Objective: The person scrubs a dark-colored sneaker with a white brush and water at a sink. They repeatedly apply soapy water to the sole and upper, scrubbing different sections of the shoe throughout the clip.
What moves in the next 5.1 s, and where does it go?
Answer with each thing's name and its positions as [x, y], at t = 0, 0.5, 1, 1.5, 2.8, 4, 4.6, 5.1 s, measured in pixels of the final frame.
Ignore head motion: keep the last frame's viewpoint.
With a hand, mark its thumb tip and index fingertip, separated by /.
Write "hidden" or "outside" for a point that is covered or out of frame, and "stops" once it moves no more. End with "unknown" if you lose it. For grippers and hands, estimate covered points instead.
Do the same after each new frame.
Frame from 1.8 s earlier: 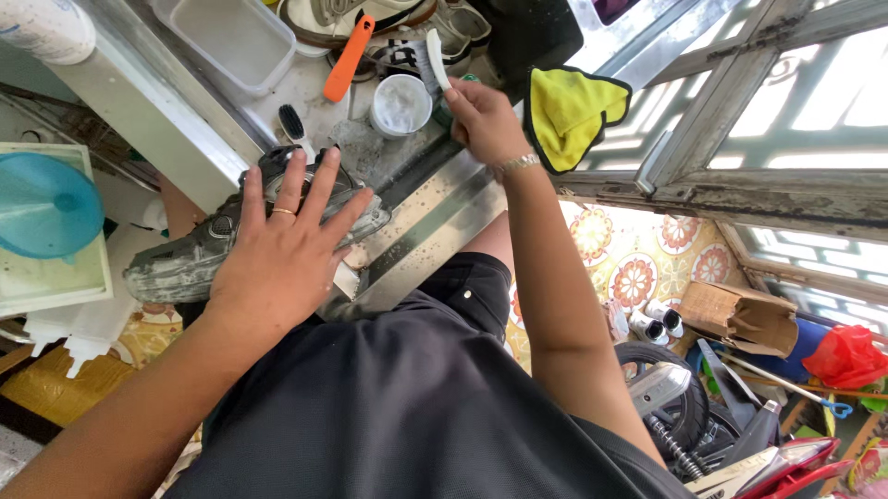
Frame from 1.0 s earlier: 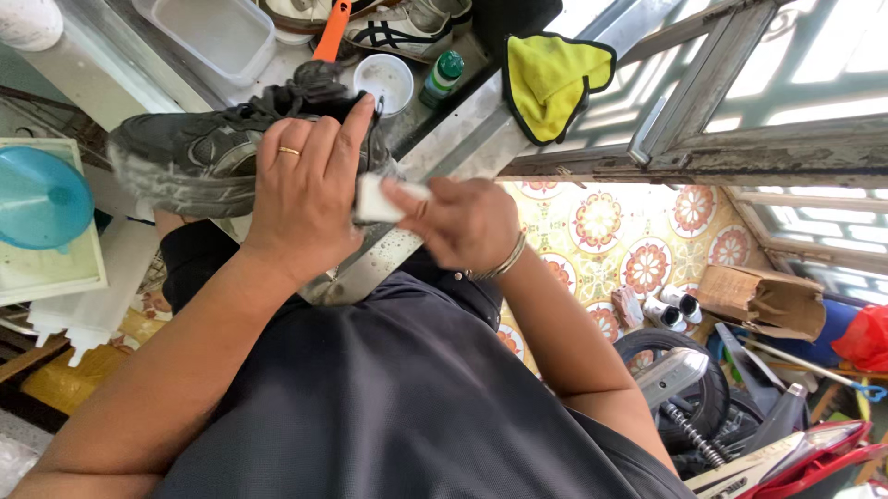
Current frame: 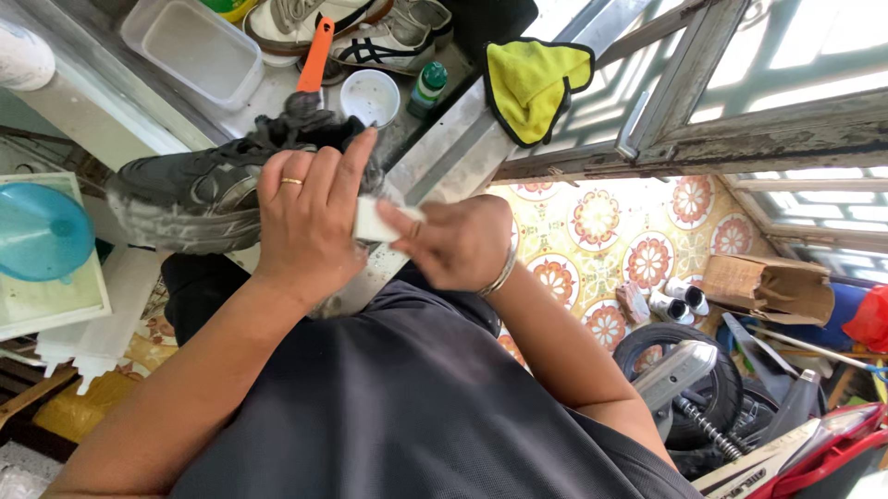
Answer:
dark gray sneaker: [239, 187] [238, 193] [255, 181] [251, 175] [286, 172] [316, 155] [320, 167] [286, 178]
white scrub brush: [382, 220] [396, 211] [422, 189] [407, 205] [325, 221] [387, 232] [392, 216] [332, 221]
left hand: [349, 216]/[366, 132] [366, 218]/[361, 123] [355, 215]/[384, 137] [361, 227]/[391, 157] [314, 253]/[268, 173] [396, 214]/[353, 140] [356, 247]/[322, 166] [324, 269]/[253, 203]
right hand: [405, 234]/[394, 191] [415, 232]/[401, 191] [425, 219]/[414, 177] [418, 232]/[408, 190] [348, 250]/[325, 209] [405, 254]/[402, 217] [396, 250]/[389, 214] [351, 256]/[329, 214]

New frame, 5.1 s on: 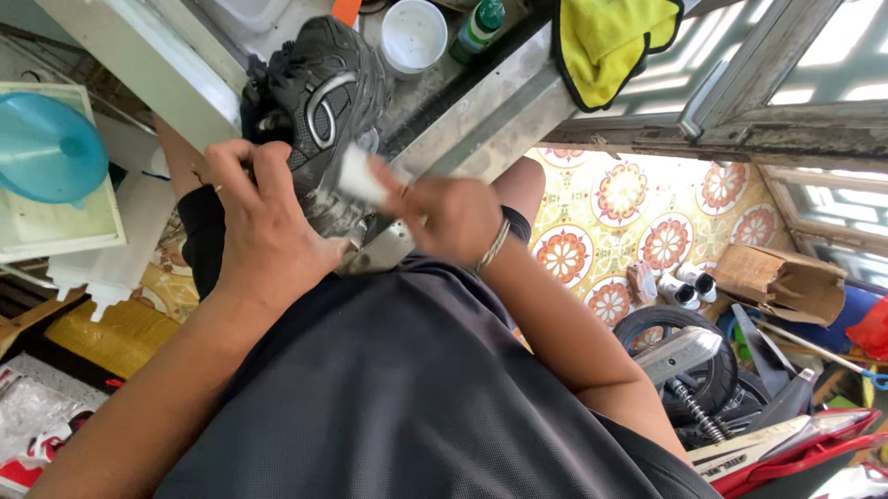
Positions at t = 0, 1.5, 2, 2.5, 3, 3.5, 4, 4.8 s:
dark gray sneaker: [319, 122] [323, 130] [320, 148] [325, 146] [325, 144] [329, 136] [304, 130] [308, 137]
white scrub brush: [365, 176] [383, 134] [389, 148] [371, 160] [374, 154] [409, 97] [374, 106] [427, 11]
left hand: [350, 228]/[282, 147] [341, 224]/[274, 163] [327, 248]/[277, 182] [326, 244]/[282, 173] [322, 241]/[280, 164] [322, 239]/[284, 164] [309, 238]/[250, 146] [298, 224]/[283, 155]
right hand: [381, 217]/[363, 169] [386, 174]/[388, 156] [399, 190]/[388, 142] [400, 189]/[390, 153] [409, 171]/[396, 124] [418, 137]/[407, 93] [405, 137]/[382, 95] [430, 35]/[439, 22]

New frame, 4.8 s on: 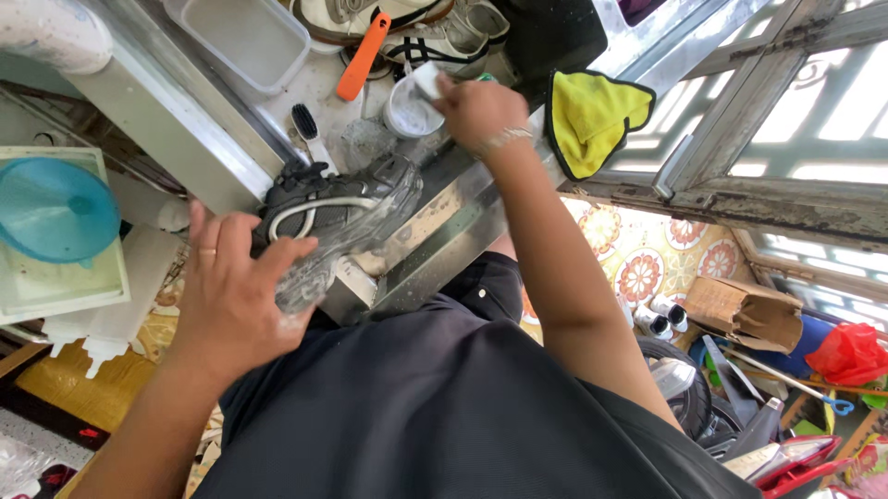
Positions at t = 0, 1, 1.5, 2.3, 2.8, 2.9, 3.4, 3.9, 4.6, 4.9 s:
dark gray sneaker: [330, 219] [355, 244] [363, 246] [344, 242] [362, 231] [370, 224] [378, 220] [374, 220] [379, 220] [380, 215]
white scrub brush: [430, 83] [428, 212] [460, 196] [431, 213] [401, 249] [424, 206] [402, 247] [403, 237] [416, 222] [425, 225]
left hand: [320, 300]/[309, 240] [334, 320]/[357, 272] [321, 326]/[349, 281] [309, 325]/[328, 282] [346, 309]/[357, 266] [359, 299]/[371, 262] [370, 288]/[357, 252] [376, 294]/[361, 254] stops
right hand: [433, 105]/[440, 92] [445, 243]/[441, 203] [459, 230]/[460, 196] [445, 244]/[444, 202] [431, 260]/[423, 222] [438, 245]/[435, 208] [426, 268]/[420, 226] [436, 254]/[431, 216] [422, 261]/[422, 248] [431, 263]/[426, 225]

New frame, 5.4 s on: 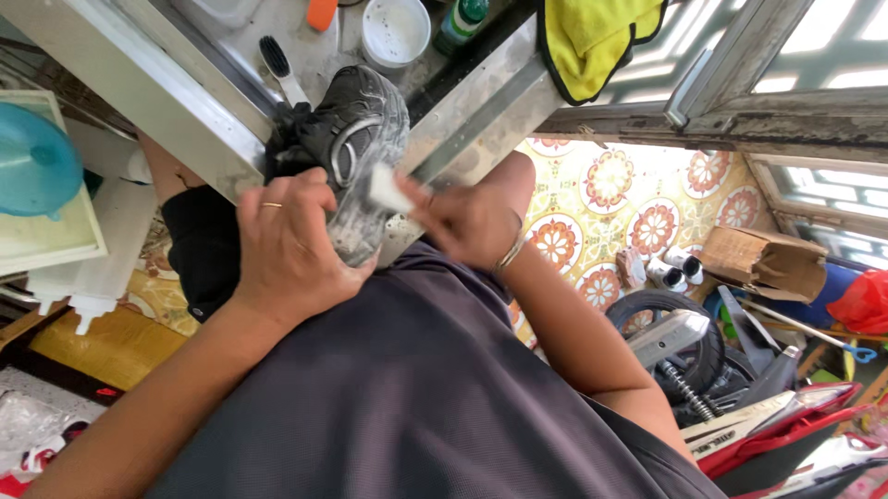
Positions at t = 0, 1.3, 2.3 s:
white scrub brush: [390, 191] [374, 246] [416, 186]
left hand: [368, 231]/[325, 191] [376, 242]/[344, 199] [372, 241]/[341, 196]
right hand: [408, 217]/[394, 173] [411, 254]/[392, 219] [430, 226]/[422, 199]

